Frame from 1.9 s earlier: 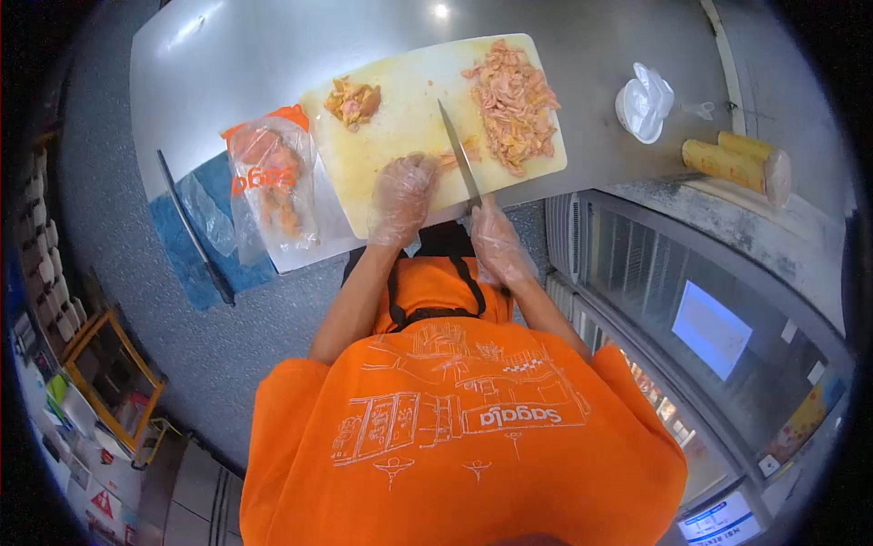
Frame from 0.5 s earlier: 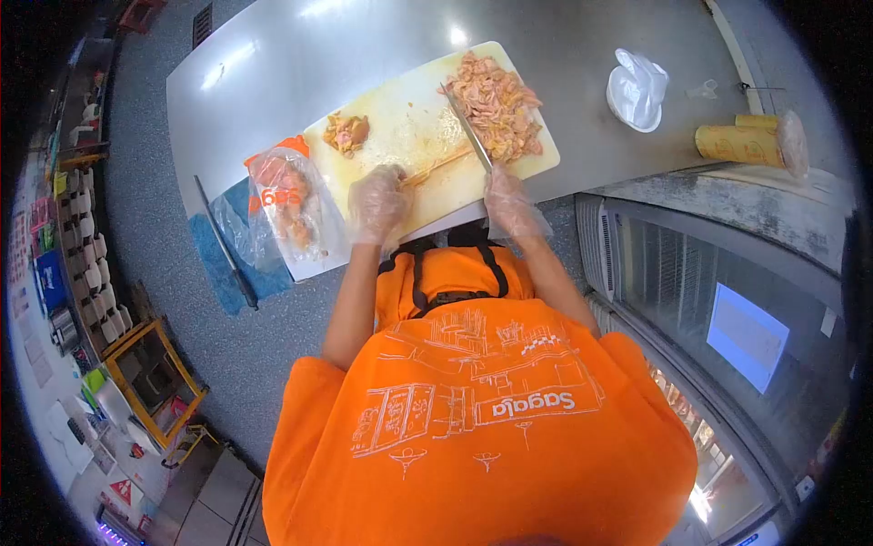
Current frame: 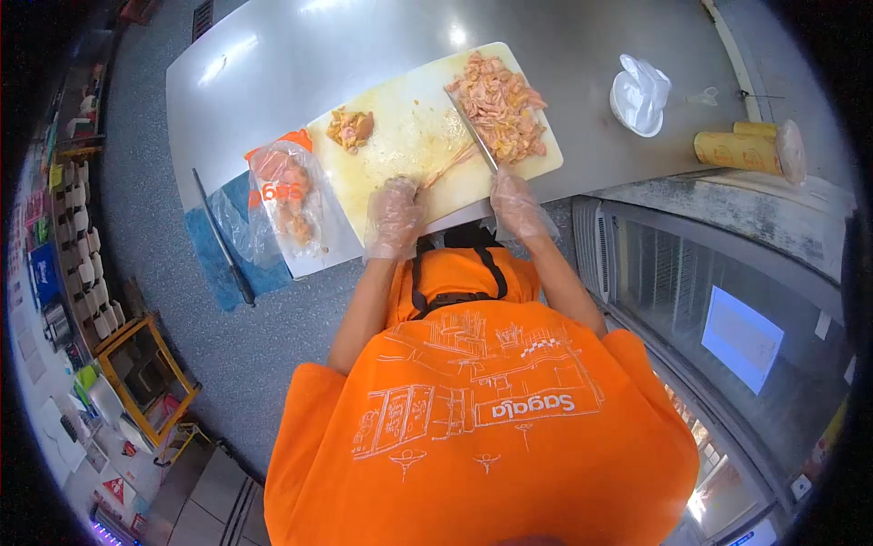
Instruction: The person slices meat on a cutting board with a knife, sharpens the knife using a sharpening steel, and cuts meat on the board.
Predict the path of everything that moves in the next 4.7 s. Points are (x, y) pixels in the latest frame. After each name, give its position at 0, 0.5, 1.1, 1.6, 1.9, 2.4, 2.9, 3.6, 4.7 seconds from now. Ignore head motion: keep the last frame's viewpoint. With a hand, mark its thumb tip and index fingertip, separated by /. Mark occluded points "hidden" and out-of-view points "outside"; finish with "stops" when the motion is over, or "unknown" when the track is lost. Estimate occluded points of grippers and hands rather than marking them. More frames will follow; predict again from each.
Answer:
black-handled chef's knife: (476, 138) (435, 150) (439, 158) (446, 153) (457, 149) (441, 153) (480, 143) (461, 162) (489, 146)
small clump of raw meat: (423, 183) (417, 180) (410, 187) (421, 168) (416, 173) (411, 169) (408, 164) (401, 166) (401, 166)
left hand: (423, 189)/(417, 189) (420, 188)/(417, 190) (412, 178)/(408, 183) (425, 184)/(423, 179) (414, 192)/(409, 185) (425, 191)/(420, 179) (438, 183)/(430, 185) (438, 193)/(437, 191) (472, 161)/(462, 151)
right hand: (495, 176)/(500, 179) (457, 199)/(458, 183) (466, 193)/(473, 184) (473, 195)/(480, 195) (476, 193)/(482, 194) (468, 220)/(475, 196) (499, 186)/(502, 185) (489, 210)/(490, 204) (511, 187)/(515, 185)

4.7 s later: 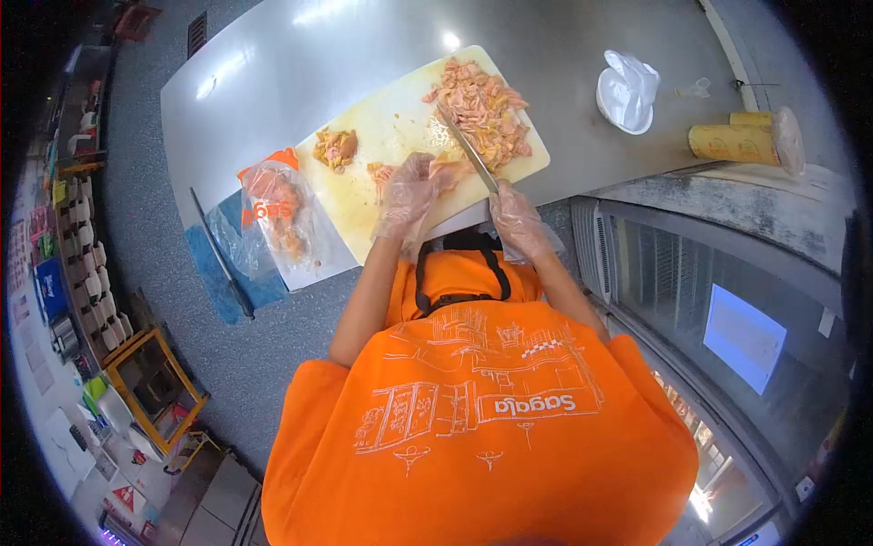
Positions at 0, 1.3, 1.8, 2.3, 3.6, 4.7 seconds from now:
black-handled chef's knife: (471, 154) (430, 111) (469, 156) (483, 153) (431, 149) (435, 166)
left hand: (452, 172)/(442, 161) (423, 203)/(420, 195) (438, 188)/(435, 181) (434, 190)/(440, 177) (425, 207)/(433, 185) (429, 206)/(426, 204)
right hand: (494, 195)/(500, 192) (436, 128)/(439, 118) (493, 195)/(492, 197) (495, 196)/(501, 193) (460, 172)/(461, 169) (457, 206)/(465, 207)

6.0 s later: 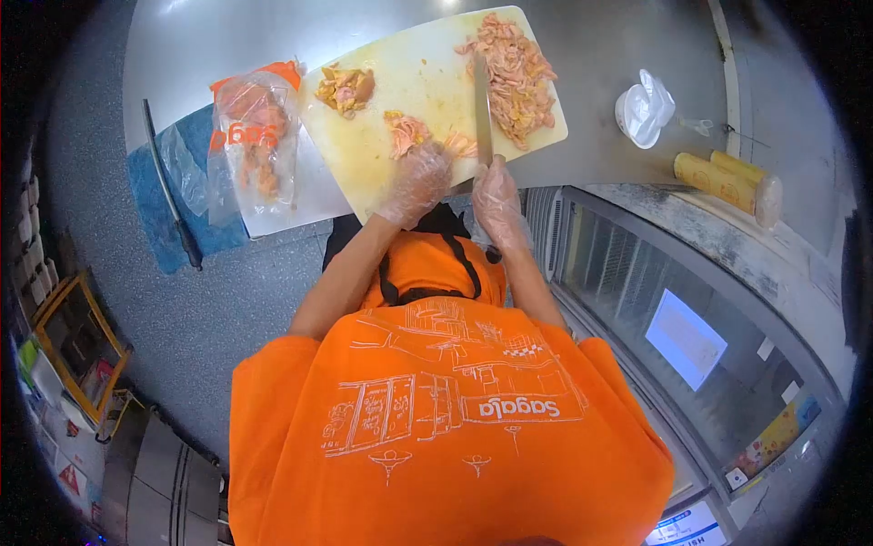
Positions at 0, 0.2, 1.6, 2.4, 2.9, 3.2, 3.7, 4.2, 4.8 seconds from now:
black-handled chef's knife: (483, 120) (478, 135) hidden (455, 122) (462, 119) (557, 92) (554, 121) (446, 94) (449, 99)
small clump of raw meat: (408, 132) (408, 132) (408, 132) (408, 132) (408, 132) (406, 133) (403, 134) (401, 128) (387, 126)
left hand: (446, 168)/(442, 165) (444, 169)/(443, 163) (447, 175)/(443, 173) (458, 167)/(452, 161) (474, 153)/(480, 149) (462, 133)/(461, 109) (417, 137)/(404, 126) (408, 137)/(388, 116) (387, 134)/(380, 132)
right hand: (481, 170)/(488, 171) (476, 193)/(482, 193) (509, 179)/(512, 175) (503, 172)/(506, 172) (508, 184)/(515, 166) (572, 128)/(573, 124) (567, 149)/(566, 144) (484, 121)/(486, 96) (561, 60)/(603, 68)

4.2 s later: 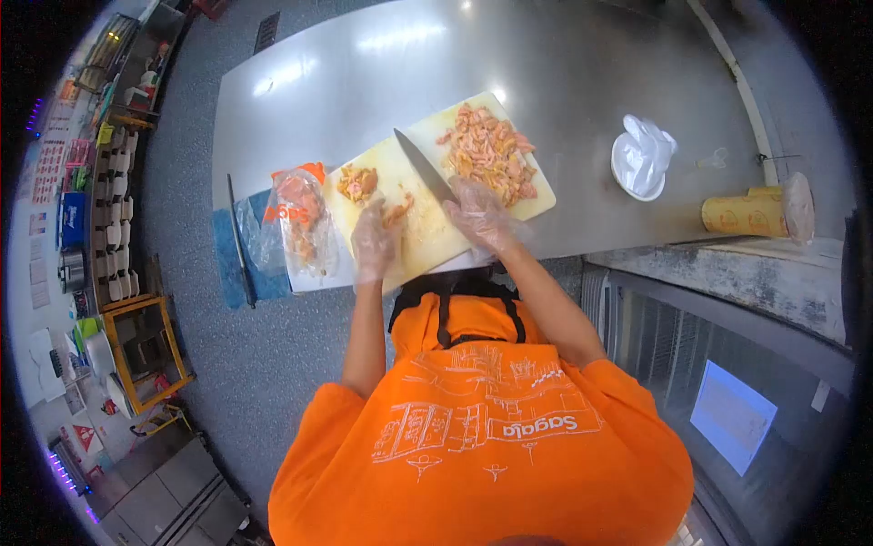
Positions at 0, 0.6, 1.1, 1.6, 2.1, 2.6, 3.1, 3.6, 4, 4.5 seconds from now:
black-handled chef's knife: (435, 182) (438, 186) (438, 186) (438, 186) (455, 179) (433, 179) (376, 147) (258, 221) (379, 134) (357, 147)
sharpening steel rod: (239, 244) (239, 244) (239, 244) (239, 244) (239, 244) (234, 231) (221, 244) (279, 170) (293, 191) (302, 184)
small clump of raw meat: (397, 212) (394, 212) (388, 210) (380, 212) stops
left hand: (398, 218)/(382, 202) (389, 217)/(385, 216) (378, 235)/(366, 206) (366, 236)/(359, 209) (320, 251)/(309, 229) (240, 271)/(236, 270) (233, 275)/(236, 268) (272, 255)/(273, 252) (282, 275)/(285, 279) (287, 285)/(282, 283)
right hand: (450, 198)/(453, 176) (524, 130)/(574, 125) (395, 229)/(399, 200) (389, 226)/(395, 202) (463, 227)/(467, 209) (442, 226)/(455, 209) (351, 198)/(371, 166) (290, 221)/(299, 212) (364, 172)/(379, 171) (349, 195)/(368, 190)

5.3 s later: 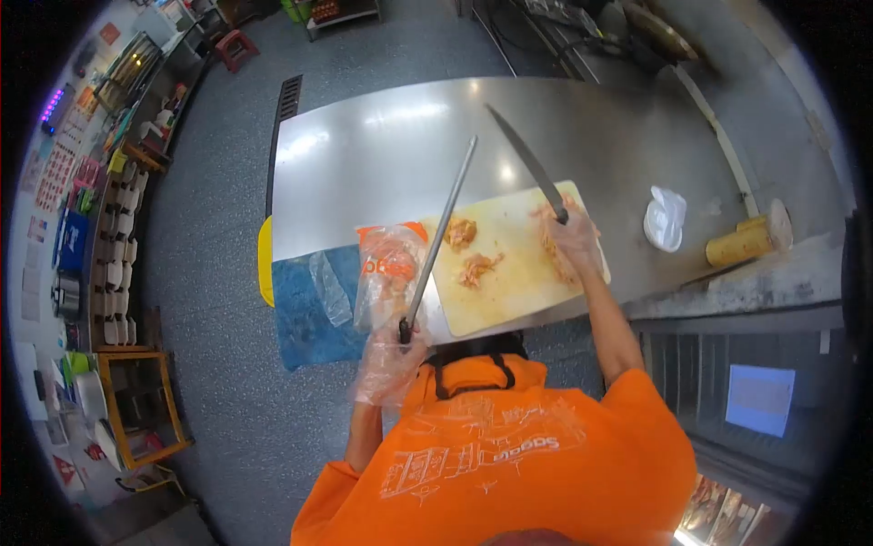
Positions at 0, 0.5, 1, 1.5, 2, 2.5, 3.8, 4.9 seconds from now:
black-handled chef's knife: (533, 167) (523, 179) (460, 241) (412, 281) (426, 320) (500, 279) (491, 284) (599, 228)
sharpening steel rod: (441, 238) (444, 229) (455, 226) (472, 220) (502, 232) (526, 243) (494, 274) (469, 266)
left hand: (425, 338)/(417, 335) (424, 323)/(420, 321) (434, 326)/(428, 322) (448, 327)/(442, 323) (462, 329)/(456, 321) (478, 332)/(470, 332) (463, 338)/(455, 336) (442, 345)/(438, 342)
right hand: (538, 217)/(540, 218) (531, 225)/(535, 228) (497, 255)/(498, 246) (474, 282)/(476, 278) (499, 285)/(496, 276) (524, 289)/(532, 283) (529, 299)/(535, 285) (589, 248)/(592, 244)

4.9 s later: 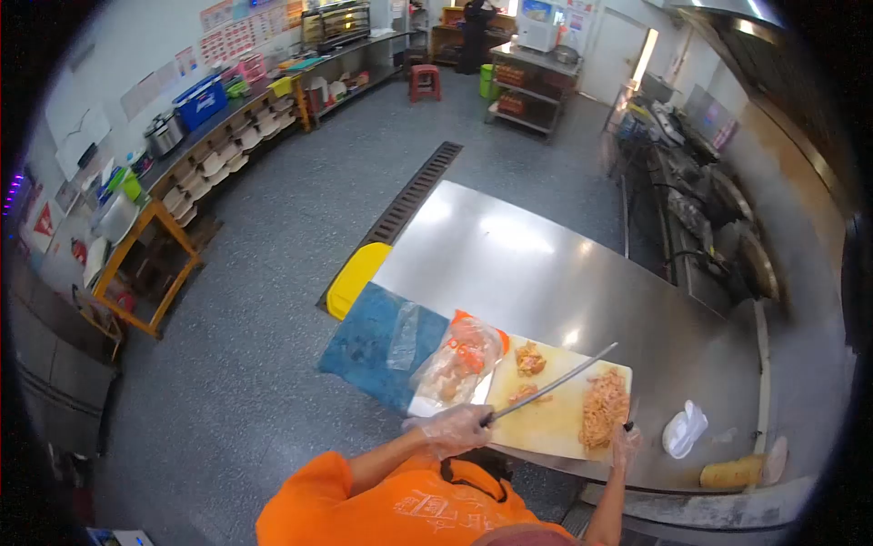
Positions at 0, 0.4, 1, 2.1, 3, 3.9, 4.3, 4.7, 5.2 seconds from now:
black-handled chef's knife: (633, 414) (565, 399) (630, 379) (474, 402) (495, 394) (462, 419) (491, 388) (628, 395) (565, 407)
sharpening steel rod: (546, 388) (542, 416) (557, 372) (565, 366) (576, 377) (563, 376) (547, 374) (419, 336) (408, 344)
left hand: (488, 433)/(484, 430) (510, 442)/(503, 439) (502, 429)/(496, 424) (500, 415)/(498, 410) (504, 415)/(503, 407) (494, 416)/(497, 407) (490, 415)/(490, 405) (402, 384)/(393, 379) (401, 383)/(388, 372)
right hand: (617, 426)/(621, 424) (585, 430)/(594, 428) (617, 406)/(616, 410) (538, 415)/(541, 407) (539, 416)/(546, 409) (521, 417)/(529, 409) (527, 409)/(534, 402) (604, 430)/(606, 435) (554, 436)/(549, 438)

